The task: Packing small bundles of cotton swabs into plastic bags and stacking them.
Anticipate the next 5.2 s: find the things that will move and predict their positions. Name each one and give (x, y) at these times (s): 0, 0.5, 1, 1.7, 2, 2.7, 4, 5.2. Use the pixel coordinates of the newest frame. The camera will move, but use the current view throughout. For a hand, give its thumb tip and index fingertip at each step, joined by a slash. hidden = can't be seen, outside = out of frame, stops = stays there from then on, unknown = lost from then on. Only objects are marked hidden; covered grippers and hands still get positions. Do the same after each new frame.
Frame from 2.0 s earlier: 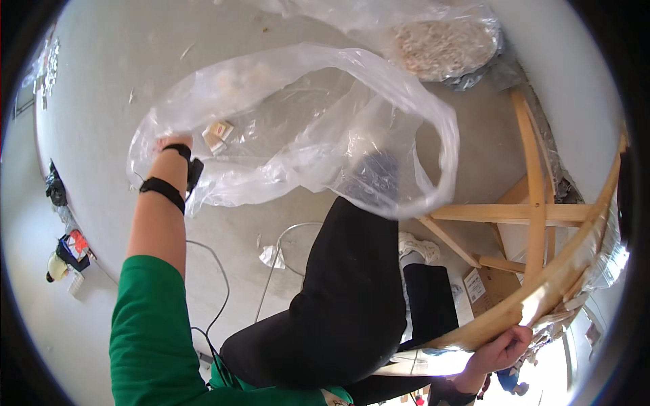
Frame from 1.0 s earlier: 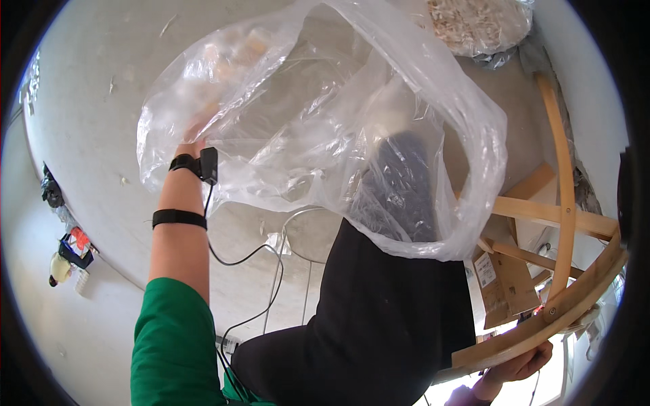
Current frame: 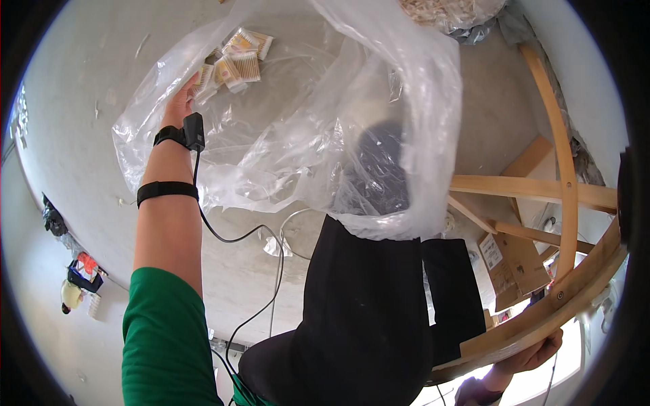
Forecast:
large clear plastic bag: (289, 117) (241, 114) (241, 114) (241, 114) (241, 114) (241, 114) (274, 114) (234, 188)
bunch of cotton swab packets: (201, 86) (206, 116) hidden (608, 289) (606, 295) stops
bunch of cotton swab packets: (241, 59) (241, 59) hidden hidden hidden (242, 58) (255, 51) (167, 206)
left hand: (191, 73)/(191, 72) (198, 112)/(197, 103) unknown
right hand: (545, 338)/(553, 325) (538, 322)/(538, 323) (532, 299)/(534, 300) (531, 298)/(538, 295) (534, 295)/(537, 297) (539, 322)/(538, 324) (546, 335)/(547, 326) (533, 305)/(537, 309)

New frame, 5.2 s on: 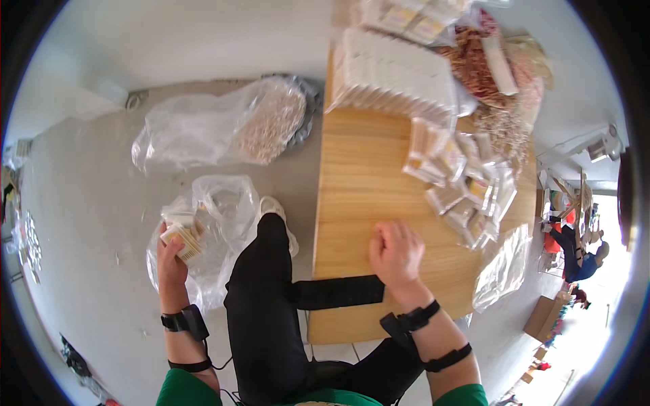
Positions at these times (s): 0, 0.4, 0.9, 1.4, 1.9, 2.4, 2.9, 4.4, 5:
large clear plastic bag: (208, 239) (208, 239) (208, 239) (208, 239) (178, 230) (194, 229) (202, 226) (186, 234) (186, 234)
bunch of cotton swab packets: (181, 231) (381, 169) (424, 163) stops
small bunch of cotton swab packets: (232, 224) (232, 224) (232, 224) (232, 224) (232, 224) (179, 213) hidden (386, 184) (405, 205)
left hand: (179, 235)/(177, 213) (383, 161)/(368, 141) (302, 138)/(299, 141) (196, 243)/(190, 237) (172, 227)/(167, 219) (184, 221)/(175, 217) (211, 214)/(209, 206) (373, 166)/(328, 138) (340, 272)/(325, 246)
right hand: (381, 234)/(380, 232) (366, 229)/(372, 229) (375, 227)/(378, 227) (401, 237)/(396, 235) (430, 242)/(427, 245) (451, 236)/(450, 237) (454, 236)/(452, 238) (389, 287)/(392, 277) (391, 284)/(396, 270)

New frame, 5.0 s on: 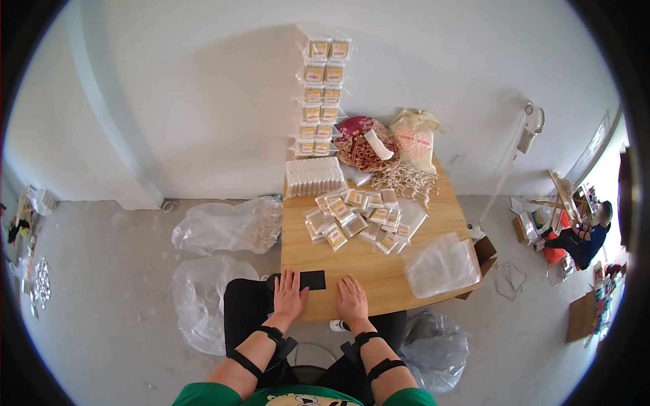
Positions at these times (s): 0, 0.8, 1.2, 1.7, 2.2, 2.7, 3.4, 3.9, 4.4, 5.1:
small clear plastic bag: hidden (362, 180) (358, 184) (360, 212) (329, 311) (320, 328) (321, 349) (318, 355) (287, 342) (245, 286)
left hand: (305, 287)/(293, 268) (318, 293)/(310, 276) (317, 297)/(310, 279) (316, 290)/(309, 274) (323, 322)/(326, 308) (314, 324)/(311, 322) (317, 336)/(318, 330) (314, 345)/(310, 349) (306, 332)/(311, 336) (262, 294)/(259, 278)
right hand: (342, 293)/(342, 281) (366, 191)/(368, 187) (364, 190)/(365, 189) (366, 206)/(367, 207) (337, 298)/(339, 295) (325, 327)/(324, 323) (323, 329)/(327, 333) (330, 343)/(327, 348) (326, 351)/(307, 344) (337, 292)/(331, 282)

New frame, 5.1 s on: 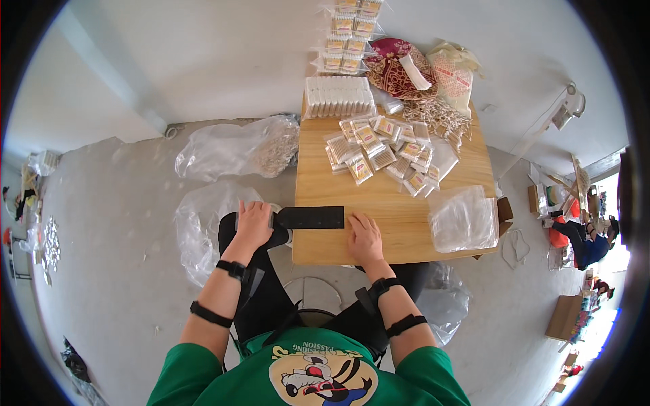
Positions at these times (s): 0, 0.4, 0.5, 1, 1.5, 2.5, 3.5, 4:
small clear plastic bag: (252, 220) (267, 218) (269, 219) (283, 219) stops
left hand: (271, 229)/(267, 211) (283, 224)/(286, 212) (283, 222)/(288, 211) (297, 225)/(307, 202) (317, 222)/(326, 203) (335, 203)/(331, 182) unknown
right hand: (354, 232)/(349, 220) (353, 231)/(352, 219) (352, 232)/(350, 219) (349, 233)/(348, 219) (351, 231)/(349, 218) (425, 84)/(426, 76) (360, 79)/(353, 77) (359, 85)/(356, 83)

